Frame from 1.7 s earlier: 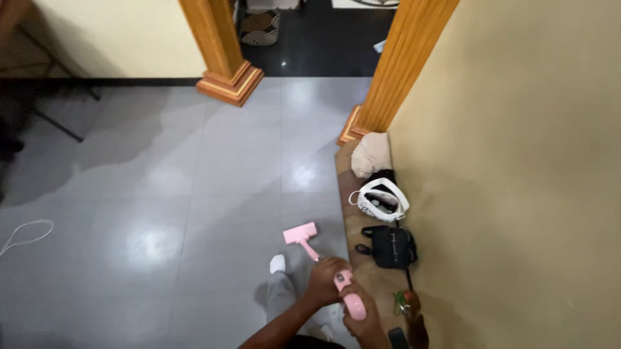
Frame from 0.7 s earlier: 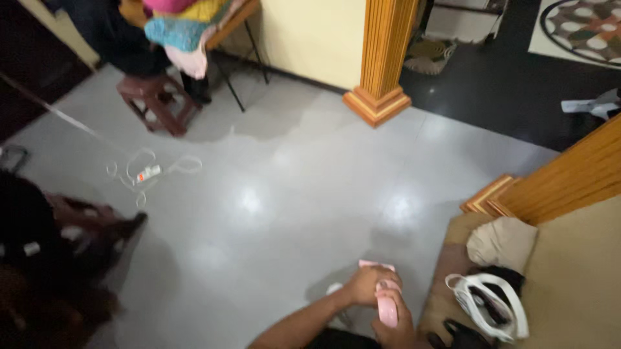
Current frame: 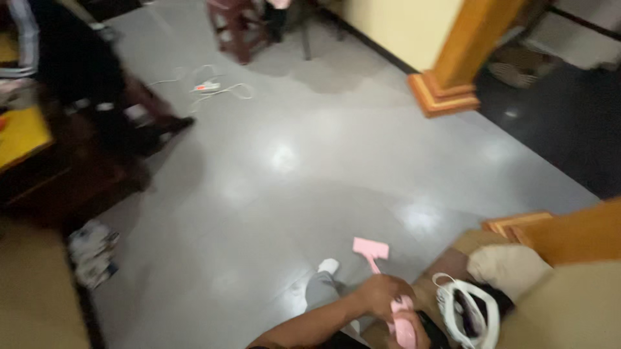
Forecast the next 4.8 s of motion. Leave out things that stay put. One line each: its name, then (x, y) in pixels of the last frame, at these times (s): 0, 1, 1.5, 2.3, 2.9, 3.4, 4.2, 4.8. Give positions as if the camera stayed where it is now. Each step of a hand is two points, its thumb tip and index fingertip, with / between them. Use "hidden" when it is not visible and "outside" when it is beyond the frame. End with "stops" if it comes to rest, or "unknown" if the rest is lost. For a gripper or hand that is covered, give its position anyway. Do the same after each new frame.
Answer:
pink stick vacuum cleaner: (401, 303) (379, 297) (386, 297) (389, 288) (347, 272) (311, 267) outside (287, 305)
left hand: (395, 322)/(412, 299) (385, 315)/(392, 293) (393, 313)/(398, 295) (391, 303)/(403, 292) (346, 279)/(357, 273) (300, 277)/(313, 269) outside (271, 318)/(291, 302)
right hand: (393, 329)/(393, 311) (368, 333)/(371, 310) (373, 331)/(377, 309) (372, 317)/(381, 300) (327, 278)/(341, 268) (288, 274)/(300, 265) outside (268, 323)/(273, 303)

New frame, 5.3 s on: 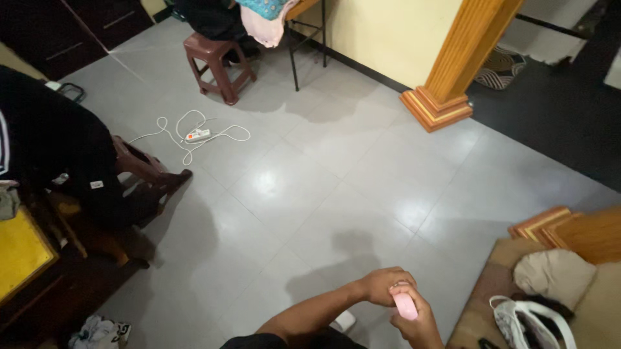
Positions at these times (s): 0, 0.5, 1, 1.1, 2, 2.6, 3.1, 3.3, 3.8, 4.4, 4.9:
pink stick vacuum cleaner: (400, 287) (424, 297) (485, 329) (494, 338) (466, 337) (464, 340) (490, 348) outside (481, 337) outside outside
left hand: (405, 305)/(413, 288) (432, 313)/(440, 299) outside/(503, 333) outside/(511, 343) outside/(484, 338) outside/(479, 335) outside outside outside/(500, 342) outside outside
right hand: (393, 320)/(391, 296) (419, 332)/(419, 309) outside/(484, 346) outside outside outside outside outside outside outside outside

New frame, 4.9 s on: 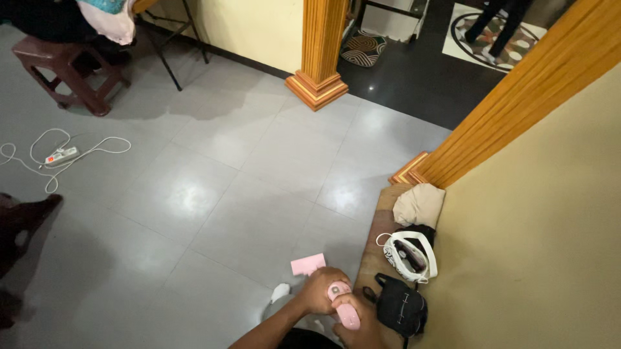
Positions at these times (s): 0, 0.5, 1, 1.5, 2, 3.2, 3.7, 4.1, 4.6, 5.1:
pink stick vacuum cleaner: (338, 290) (336, 274) (305, 236) (287, 200) (280, 212) (262, 298) (291, 243) (304, 225) (356, 256) (355, 259)
left hand: (346, 302)/(346, 287) (343, 290)/(345, 274) (308, 243)/(314, 234) (288, 201)/(296, 197) (274, 222)/(287, 212) (266, 307)/(273, 300) (289, 255)/(297, 242) (306, 238)/(312, 224) (357, 273)/(365, 250) (364, 269)/(365, 252)
right hand: (337, 324)/(337, 306) (333, 308)/(334, 289) (293, 252)/(296, 240) (272, 220)/(278, 212) (256, 234)/(265, 222) (261, 303)/(264, 292) (269, 268)/(276, 254) (290, 251)/(293, 235) (350, 285)/(351, 268) (345, 289)/(347, 271)

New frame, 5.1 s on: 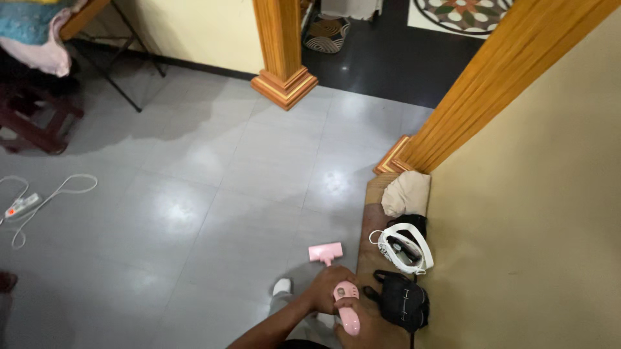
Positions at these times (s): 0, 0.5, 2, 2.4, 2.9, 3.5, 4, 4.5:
pink stick vacuum cleaner: (344, 291) (334, 309) outside outside outside outside outside outside
left hand: (354, 303)/(353, 283) (339, 321)/(339, 296) outside outside outside outside outside outside
right hand: (338, 324)/(338, 305) (333, 346)/(327, 327) outside outside outside outside outside outside

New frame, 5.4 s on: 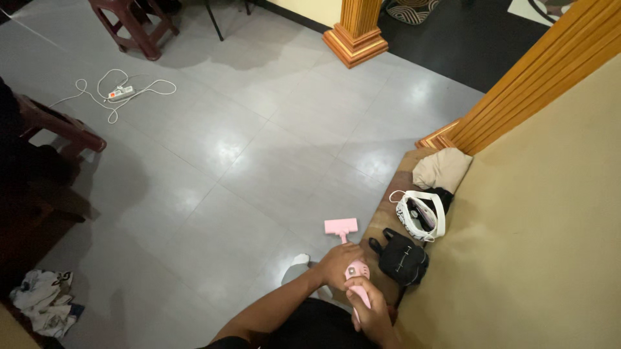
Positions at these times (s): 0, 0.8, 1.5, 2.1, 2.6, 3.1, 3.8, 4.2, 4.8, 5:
pink stick vacuum cleaner: (356, 269) (332, 262) (330, 258) (339, 263) (340, 264) (361, 272) (345, 256) (336, 262) (332, 277) (326, 288)
left hand: (359, 288)/(364, 262) (341, 283)/(341, 251) (340, 277)/(339, 250) (345, 279)/(349, 256) (345, 282)/(350, 258) (367, 288)/(371, 266) outside outside unknown
right hand: (350, 293)/(345, 288) (325, 284)/(320, 280) (325, 281)/(318, 277) (333, 284)/(327, 281) (333, 285)/(327, 282) (361, 291)/(353, 289) (342, 276)/(339, 277) (332, 285)/(328, 284) (327, 295)/(323, 293) (321, 305)/(317, 304)

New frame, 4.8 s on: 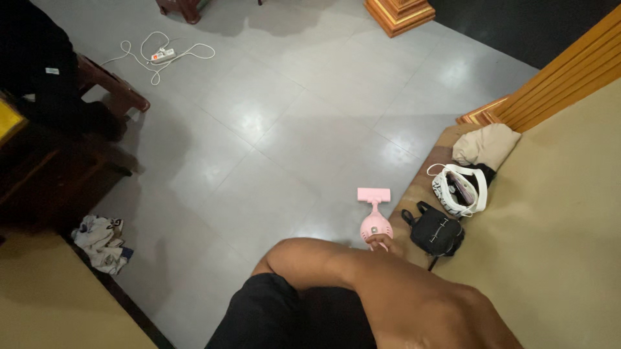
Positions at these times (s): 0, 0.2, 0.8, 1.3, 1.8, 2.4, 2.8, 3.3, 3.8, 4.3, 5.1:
pink stick vacuum cleaner: (376, 227) (369, 236) (366, 266) (353, 264) (353, 316) (369, 297) (370, 268) (381, 224) (404, 190) (393, 154) (369, 137)
right hand: (369, 243)/(365, 241) (364, 251)/(360, 250) (367, 284)/(363, 282) (359, 299)/(354, 302) (362, 296)/(353, 301) (362, 307)/(351, 310) (367, 288)/(362, 282) (392, 236)/(379, 236) (407, 207)/(400, 208) (395, 166)/(387, 168) (360, 155)/(358, 157)

